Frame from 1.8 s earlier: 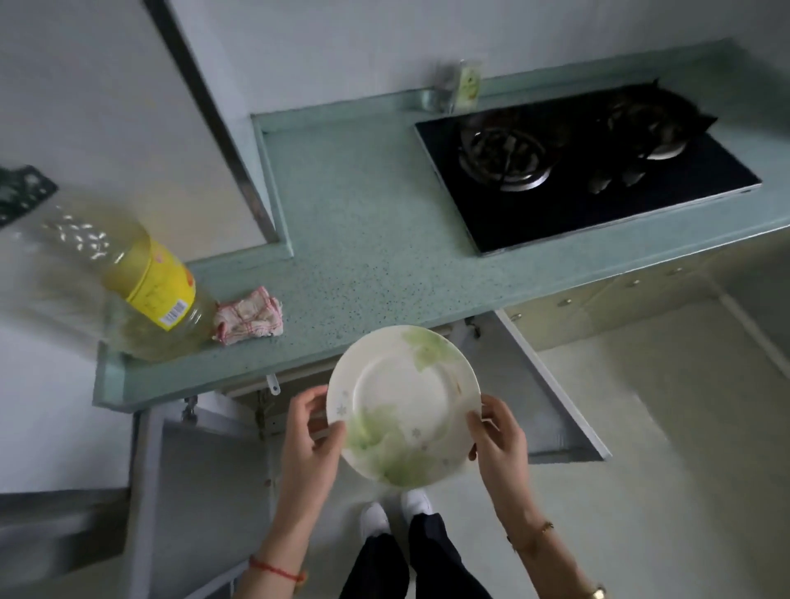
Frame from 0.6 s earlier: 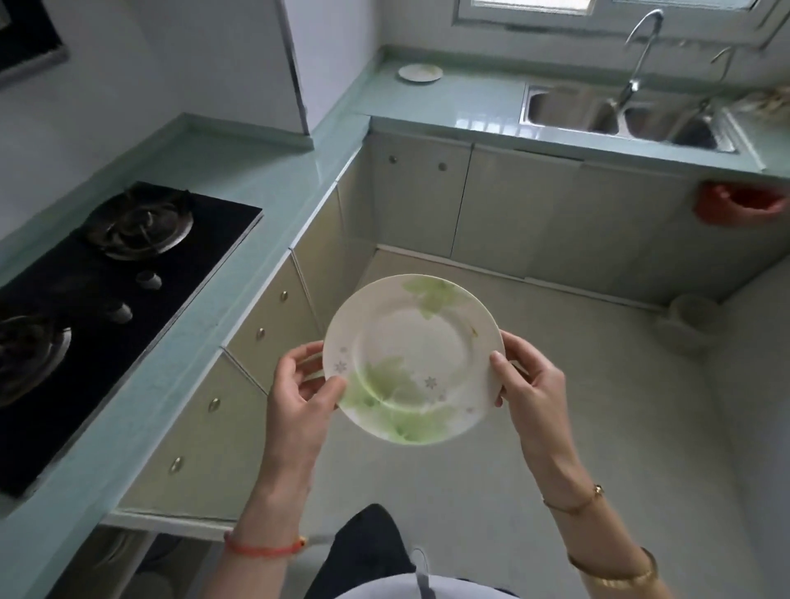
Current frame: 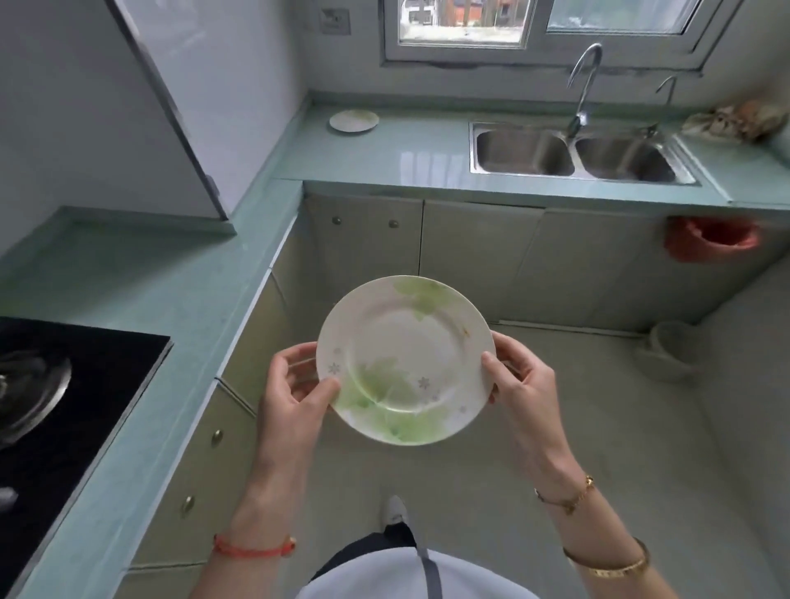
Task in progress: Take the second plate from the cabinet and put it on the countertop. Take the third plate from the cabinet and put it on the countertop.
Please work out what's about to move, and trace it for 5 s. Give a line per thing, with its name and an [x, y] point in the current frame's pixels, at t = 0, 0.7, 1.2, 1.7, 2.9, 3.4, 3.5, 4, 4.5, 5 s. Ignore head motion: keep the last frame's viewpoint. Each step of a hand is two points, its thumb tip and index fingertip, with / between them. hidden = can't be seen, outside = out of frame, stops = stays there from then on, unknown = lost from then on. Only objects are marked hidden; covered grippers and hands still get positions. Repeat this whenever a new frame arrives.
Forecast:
white plate with green floral pattern: [406, 359] [423, 169] [416, 114] [400, 90] [409, 123] stops
left hand: [338, 382]/[322, 348] [381, 179]/[373, 157] [384, 120]/[375, 106] [374, 95]/[367, 82] [389, 127]/[385, 119] [389, 127]/[386, 121] [390, 126]/[386, 121] [376, 108]/[373, 105] [349, 83]/[344, 77] [345, 109]/[340, 104]
right hand: [483, 354]/[475, 335] [472, 164]/[468, 151] [454, 109]/[449, 103] [431, 90]/[428, 83] [433, 123]/[435, 123] [434, 126]/[436, 125] [434, 126]/[436, 125] [429, 107]/[430, 111] [392, 82]/[391, 82] [377, 89]/[368, 95]

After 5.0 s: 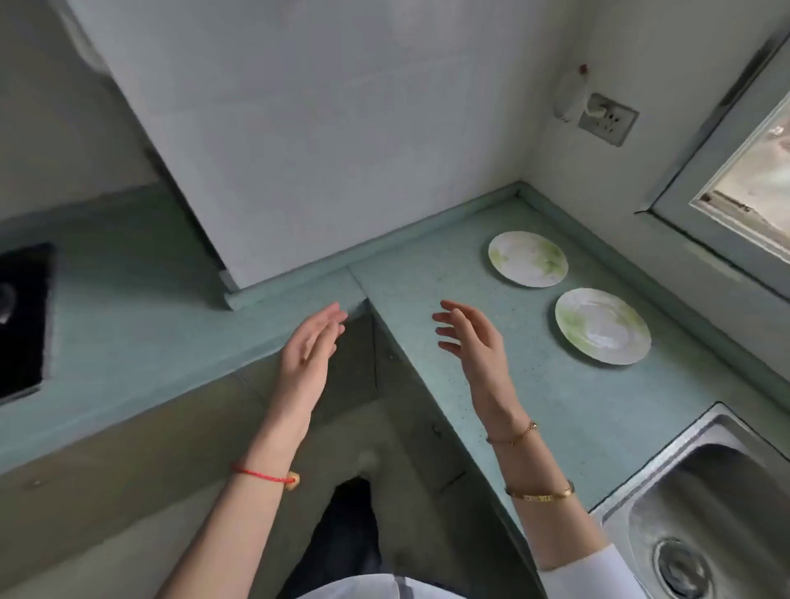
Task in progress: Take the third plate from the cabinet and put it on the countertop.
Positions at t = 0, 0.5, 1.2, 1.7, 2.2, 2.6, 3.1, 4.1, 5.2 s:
left hand: [334, 326]/[344, 306] outside unknown
right hand: [456, 314]/[441, 307] [119, 517]/[100, 517] unknown

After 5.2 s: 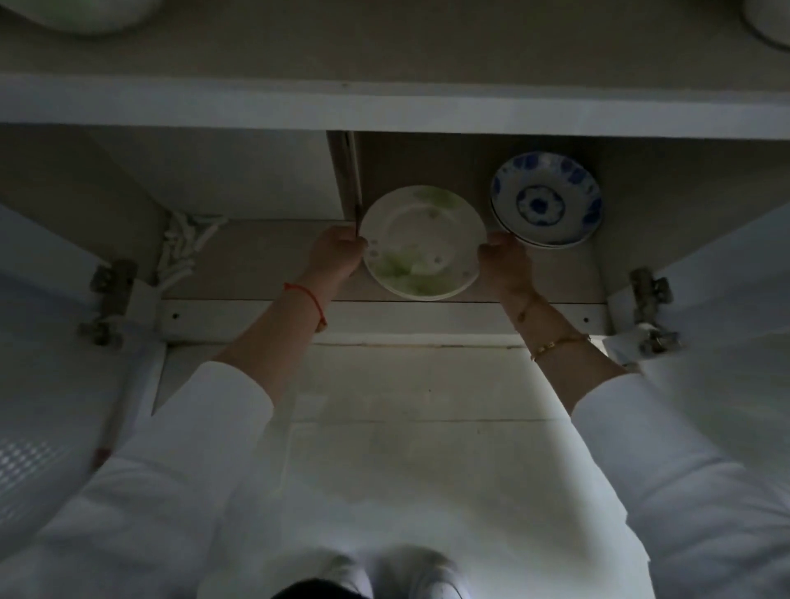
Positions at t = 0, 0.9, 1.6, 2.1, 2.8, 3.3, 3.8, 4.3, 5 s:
white plate with green floral pattern: [422, 242] [425, 244] [432, 291] hidden hidden hidden hidden hidden hidden
left hand: [359, 243]/[373, 248] [370, 270]/[368, 241] [309, 340]/[309, 282] unknown
right hand: [486, 249]/[486, 247] [486, 262]/[485, 252] [544, 315]/[553, 296] unknown

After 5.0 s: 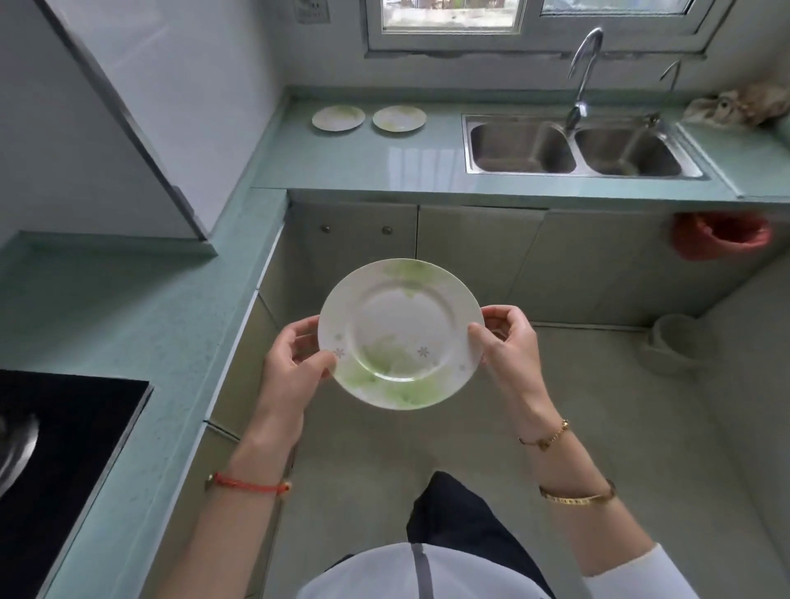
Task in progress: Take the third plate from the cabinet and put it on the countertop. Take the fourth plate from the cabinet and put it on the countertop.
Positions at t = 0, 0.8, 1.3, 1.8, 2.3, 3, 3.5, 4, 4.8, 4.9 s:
white plate with green floral pattern: [401, 333] [378, 151] [344, 122] [326, 129] [323, 148] [324, 150] [325, 151] [325, 151] hidden hidden
left hand: [331, 361]/[326, 322] [338, 165]/[329, 144] [312, 135]/[303, 118] [298, 139]/[293, 128] [299, 158]/[295, 151] [299, 157]/[292, 152] [281, 147]/[275, 143] [301, 180]/[289, 174] [493, 421]/[478, 444] [542, 476]/[527, 504]
right hand: [473, 325]/[477, 315] [425, 142]/[424, 139] [384, 118]/[383, 114] [358, 127]/[359, 125] [351, 144]/[352, 144] [352, 147]/[356, 152] [345, 123]/[343, 126] [332, 142]/[325, 144] [374, 357]/[368, 374] [401, 409]/[396, 427]

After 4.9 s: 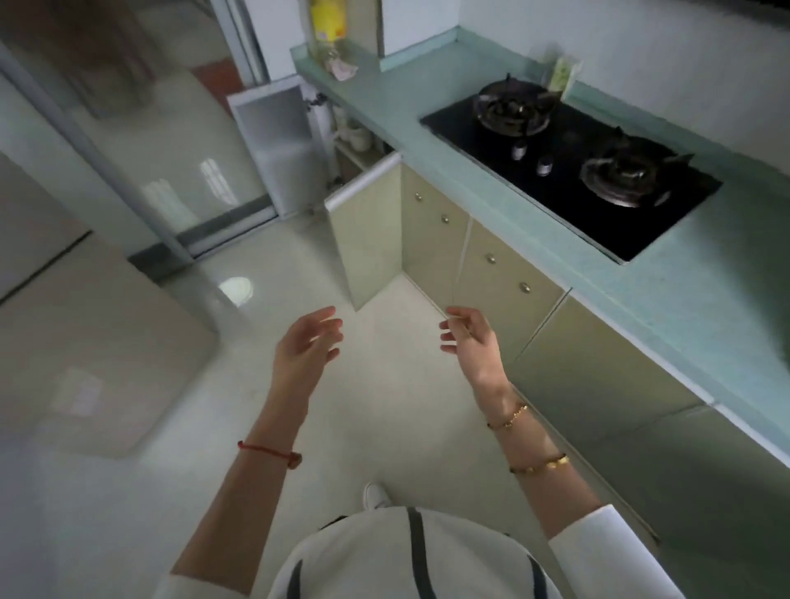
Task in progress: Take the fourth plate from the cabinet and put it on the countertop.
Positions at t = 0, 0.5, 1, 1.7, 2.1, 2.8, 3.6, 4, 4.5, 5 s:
left hand: [333, 335]/[336, 315] [220, 292]/[219, 271] [191, 179]/[190, 168] [190, 96]/[190, 84] [219, 65]/[222, 57] [298, 83]/[305, 77] [355, 188]/[360, 188] [378, 209]/[381, 206] [381, 216]/[389, 213] [364, 206]/[368, 207]
right hand: [455, 324]/[447, 315] [326, 256]/[319, 252] [275, 155]/[270, 153] [260, 99]/[259, 98] [276, 84]/[277, 84] [328, 103]/[330, 104] [379, 207]/[381, 210] [397, 228]/[402, 231] [402, 232]/[406, 233] [388, 225]/[390, 225]

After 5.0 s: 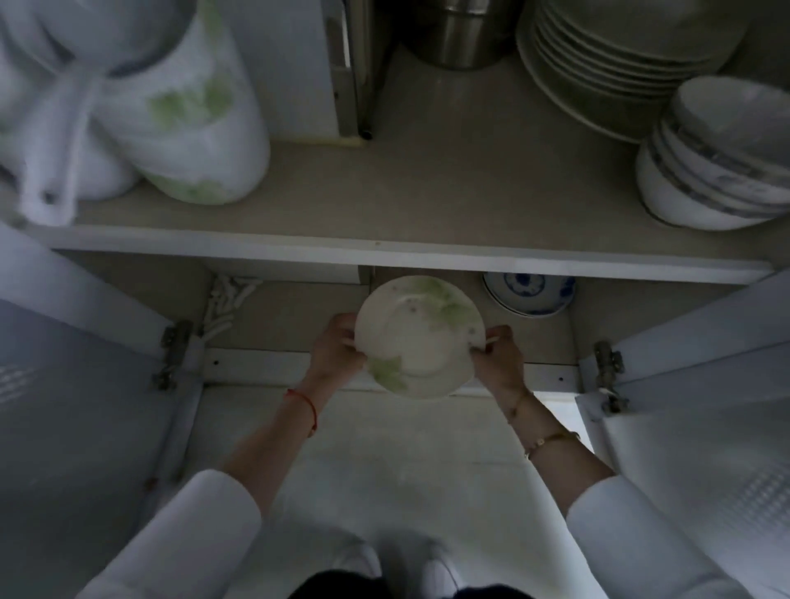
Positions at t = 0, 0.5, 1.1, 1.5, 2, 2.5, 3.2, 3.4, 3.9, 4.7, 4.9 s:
white plate with green floral pattern: [420, 336] [433, 445] hidden hidden hidden hidden hidden hidden hidden hidden hidden
left hand: [356, 356]/[371, 348] [307, 506]/[303, 420] unknown
right hand: [474, 348]/[484, 343] [545, 465]/[554, 439] unknown

